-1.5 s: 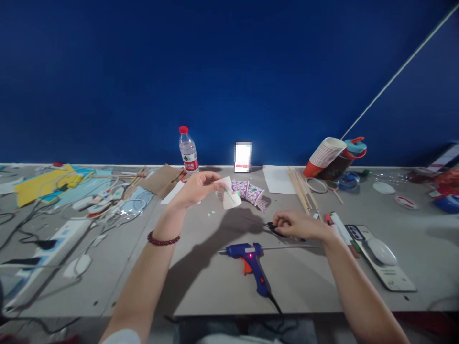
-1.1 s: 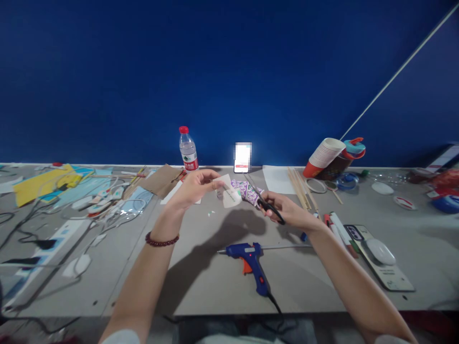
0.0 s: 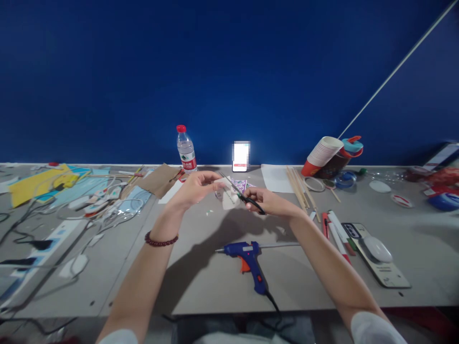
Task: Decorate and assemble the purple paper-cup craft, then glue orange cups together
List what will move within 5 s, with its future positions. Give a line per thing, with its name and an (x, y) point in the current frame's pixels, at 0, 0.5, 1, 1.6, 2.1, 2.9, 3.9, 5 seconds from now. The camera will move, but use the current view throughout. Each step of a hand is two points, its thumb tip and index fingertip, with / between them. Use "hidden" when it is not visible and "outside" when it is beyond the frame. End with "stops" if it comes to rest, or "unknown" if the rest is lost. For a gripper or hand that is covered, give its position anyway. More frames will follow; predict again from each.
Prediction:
black scissors: (245, 198) (245, 198) (245, 198) (245, 199) (245, 199) (247, 197) (248, 201) (258, 206)
white paper cup scrap: (229, 195) (229, 195) (229, 196) (229, 198) (229, 198) (230, 197) (233, 204) (204, 190)
left hand: (228, 185)/(227, 186) (228, 185)/(227, 186) (229, 186)/(227, 187) (229, 188)/(228, 189) (229, 187)/(228, 189) (228, 187)/(225, 184) (230, 188)/(228, 192) (202, 180)/(198, 181)
right hand: (242, 208)/(245, 203) (241, 210)/(247, 203) (242, 210)/(246, 205) (243, 211)/(248, 204) (243, 212)/(247, 204) (245, 208)/(251, 201) (249, 207)/(254, 204) (263, 212)/(267, 208)

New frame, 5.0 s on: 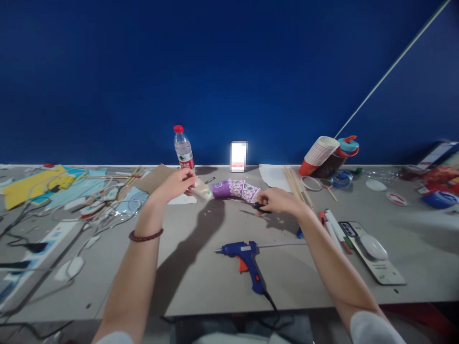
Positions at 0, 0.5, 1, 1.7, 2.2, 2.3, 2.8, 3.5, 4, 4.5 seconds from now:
white paper cup scrap: (202, 190) (187, 188) (187, 181) (193, 179) stops
purple paper-cup craft: (237, 189) (237, 189) (237, 189) (237, 189) (237, 189) (237, 189) (237, 189) (237, 189) (237, 189) (245, 172)
left hand: (199, 181)/(195, 182) (181, 180)/(178, 180) (177, 172)/(173, 173) (192, 169)/(191, 170) (225, 183)/(224, 184) (228, 185)/(226, 186) (231, 197)/(230, 198) (213, 204)/(209, 206) (213, 205)/(210, 207) (209, 202)/(207, 204)
right hand: (260, 211)/(264, 207) (253, 220)/(260, 212) (255, 220)/(260, 213) (258, 210)/(262, 210) (303, 195)/(302, 197) (302, 200)/(300, 202) (273, 219)/(271, 220) (341, 244)/(338, 242) (293, 213)/(292, 212) (262, 176)/(268, 185)

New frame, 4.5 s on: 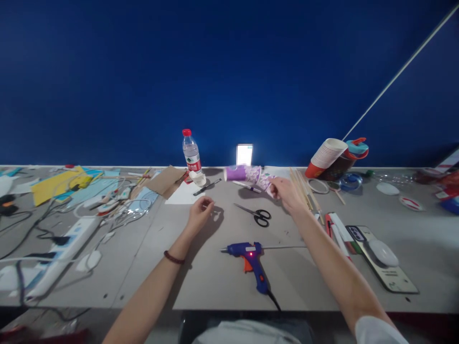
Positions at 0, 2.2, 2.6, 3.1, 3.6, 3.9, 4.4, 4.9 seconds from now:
white paper cup scrap: (198, 178) (181, 189) (311, 142) (343, 135) hidden hidden hidden hidden
left hand: (215, 203)/(213, 205) (212, 207)/(212, 208) (213, 207)/(214, 209) (212, 207)/(212, 208) (213, 207)/(214, 208) (218, 204)/(217, 207) (234, 198)/(232, 200) (232, 199)/(230, 201)
right hand: (267, 178)/(273, 188) (171, 191)/(167, 174) (313, 140)/(324, 133) (331, 140)/(344, 131) (328, 146)/(333, 143) (275, 198)/(272, 199) (254, 193)/(251, 191) (253, 195)/(250, 195)

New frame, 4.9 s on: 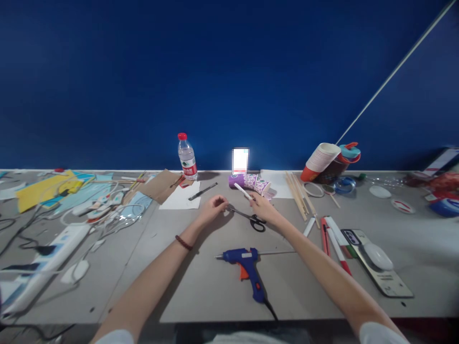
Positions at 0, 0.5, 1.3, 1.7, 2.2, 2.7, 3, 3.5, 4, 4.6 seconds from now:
white marker with purple band: (245, 193) (255, 193) (257, 196) (263, 195) (260, 193) (259, 193) (263, 195) (263, 193) (265, 196) (266, 200)
white marker cap: (237, 185) hidden hidden hidden hidden hidden hidden hidden hidden (252, 208)
right hand: (250, 199)/(247, 198) (254, 197)/(255, 201) (256, 194)/(254, 200) (260, 191)/(260, 197) (257, 194)/(260, 200) (258, 192)/(260, 199) (261, 193)/(259, 197) (260, 192)/(262, 197) (263, 189)/(263, 195) (254, 201)/(261, 201)

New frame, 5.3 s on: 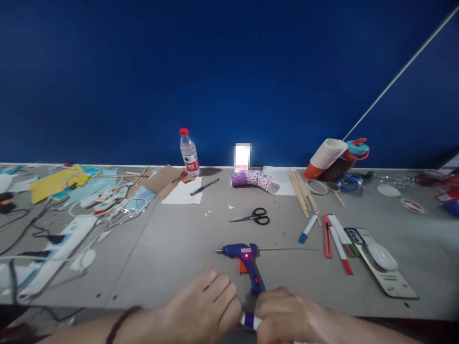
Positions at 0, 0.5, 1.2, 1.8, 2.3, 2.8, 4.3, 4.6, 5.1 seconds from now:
white marker with purple band: (255, 323) (344, 269) (248, 205) (248, 208) (248, 209) (247, 211) (246, 210) (246, 210) (249, 208)
white marker cap: (242, 318) (167, 239) (220, 204) (223, 211) (223, 212) (223, 213) (223, 212) (222, 212) (219, 211)
left hand: (236, 310)/(229, 310) (173, 238)/(172, 242) (225, 211)/(225, 211) (227, 214)/(230, 211) (227, 214)/(230, 210) (227, 215)/(230, 210) (227, 214)/(230, 210) (227, 214)/(230, 209) (225, 211)/(230, 209)
right hand: outside (347, 280)/(341, 290) (241, 204)/(236, 201) (243, 208)/(241, 208) (242, 209)/(239, 210) (242, 211)/(239, 212) (242, 212)/(238, 212) (242, 210)/(239, 210) (244, 208)/(241, 208)

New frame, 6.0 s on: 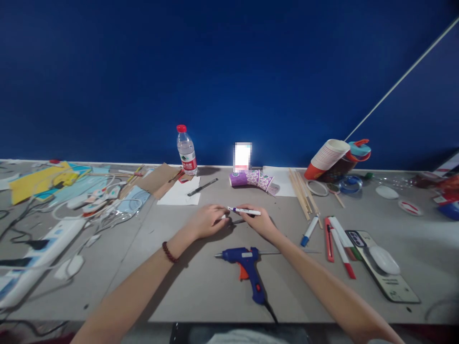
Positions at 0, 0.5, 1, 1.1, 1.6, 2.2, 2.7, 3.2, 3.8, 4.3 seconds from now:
left hand: (228, 219)/(231, 213) (228, 219)/(231, 214) (228, 219)/(231, 213) (228, 218)/(231, 214) (228, 219)/(231, 214) (229, 218)/(232, 213) (226, 213)/(228, 209) (227, 212)/(223, 213) (228, 218)/(222, 220) (229, 222)/(220, 225)
right hand: (242, 212)/(237, 210) (242, 212)/(237, 210) (241, 211)/(236, 209) (240, 212)/(235, 210) (241, 210)/(236, 208) (241, 211)/(236, 208) (245, 205)/(246, 205) (244, 207)/(246, 209) (238, 216)/(240, 216) (238, 218)/(241, 220)

